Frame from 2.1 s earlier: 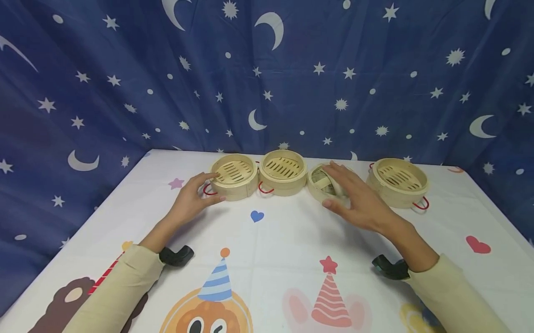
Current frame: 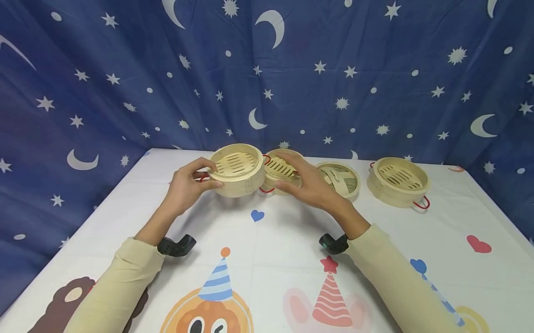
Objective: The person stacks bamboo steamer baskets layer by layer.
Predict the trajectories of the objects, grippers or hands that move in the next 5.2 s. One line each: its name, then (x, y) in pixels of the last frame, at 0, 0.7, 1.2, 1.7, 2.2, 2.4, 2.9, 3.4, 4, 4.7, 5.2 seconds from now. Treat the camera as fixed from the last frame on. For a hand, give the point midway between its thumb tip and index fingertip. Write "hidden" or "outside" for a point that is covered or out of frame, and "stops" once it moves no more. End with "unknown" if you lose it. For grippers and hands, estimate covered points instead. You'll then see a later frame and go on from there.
bamboo steamer basket with red handles: (238, 170) (247, 175) (253, 179) (264, 187) (275, 194) (280, 197) (291, 207) (295, 212) (295, 216) stops
left hand: (219, 177) (227, 182) (231, 185) (240, 192) (251, 199) (256, 202) (268, 211) (272, 216) (273, 220) stops
right hand: (273, 169) (266, 169) (271, 175) (282, 187) (295, 196) (300, 200) (312, 209) (317, 215) (316, 221) stops

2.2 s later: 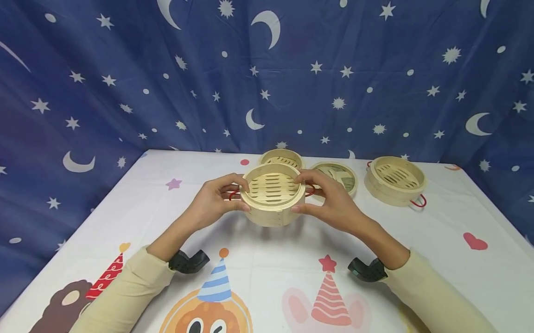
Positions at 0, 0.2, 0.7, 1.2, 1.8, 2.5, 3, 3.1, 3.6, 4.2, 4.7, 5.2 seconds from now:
bamboo steamer basket with red handles: (273, 194) (278, 197) (289, 207) (293, 212) (293, 216) stops
left hand: (248, 199) (253, 202) (266, 211) (270, 216) (271, 220) (270, 221) (270, 222) (270, 223) (270, 223) (270, 224) (267, 209) (257, 181)
right hand: (293, 196) (298, 199) (310, 209) (314, 215) (314, 220) (313, 223) (313, 223) (314, 223) (316, 217) stops

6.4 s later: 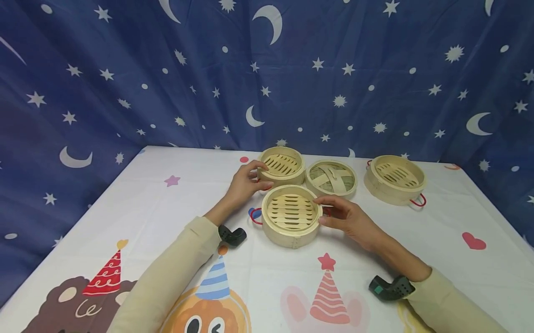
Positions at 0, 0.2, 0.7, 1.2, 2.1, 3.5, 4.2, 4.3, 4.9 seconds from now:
bamboo steamer basket with red handles: (292, 216) (293, 215) (292, 216) (292, 216) (292, 216) (294, 218) (294, 218) (294, 218) (294, 227)
bamboo steamer basket with red handles: (282, 168) (282, 168) (280, 168) (279, 165) (275, 158) (280, 172) (281, 177) (282, 178) (285, 183)
left hand: (269, 176) (270, 175) (269, 175) (266, 171) (261, 165) (263, 177) (263, 181) (263, 182) (265, 185)

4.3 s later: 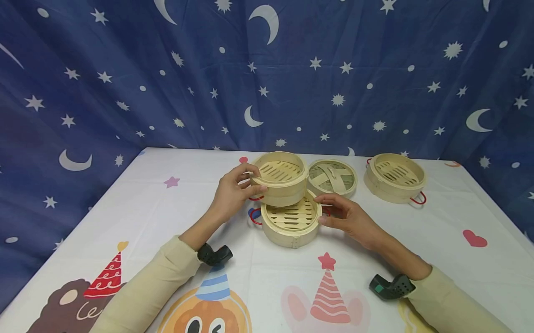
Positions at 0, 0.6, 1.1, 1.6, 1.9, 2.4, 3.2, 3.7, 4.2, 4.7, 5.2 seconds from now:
bamboo steamer basket with red handles: (291, 218) (290, 231) stops
bamboo steamer basket with red handles: (280, 179) (283, 183) (288, 188) (290, 193) (292, 195) (293, 197) (293, 199) stops
left hand: (262, 182) (263, 186) (265, 190) (266, 194) (266, 195) (267, 197) (266, 199) (266, 202) stops
right hand: (317, 209) (326, 195) (327, 190) (327, 190) (325, 190) (325, 191) (323, 192) (322, 193) stops

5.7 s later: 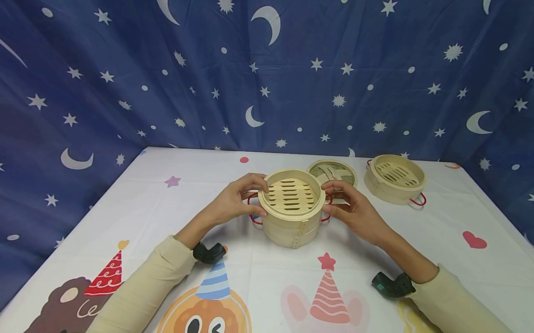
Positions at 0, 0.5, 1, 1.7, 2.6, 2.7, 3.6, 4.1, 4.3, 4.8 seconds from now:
right hand: (322, 198) (323, 199) (322, 199) (322, 200) (323, 201) (323, 201) (337, 185) (372, 167) (387, 163) (416, 165)

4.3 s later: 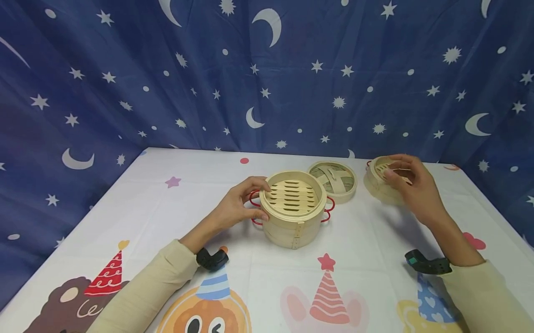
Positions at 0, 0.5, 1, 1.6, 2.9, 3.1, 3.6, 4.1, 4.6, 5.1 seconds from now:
bamboo steamer basket with red handles: (393, 179) (393, 179) (393, 179) (394, 181) (386, 168) (386, 167) (381, 162) (371, 159) (352, 155) (340, 160)
right hand: (386, 164) (415, 166) (408, 180) (406, 187) (402, 176) (402, 174) (398, 169) (388, 166) (373, 162) (359, 167)

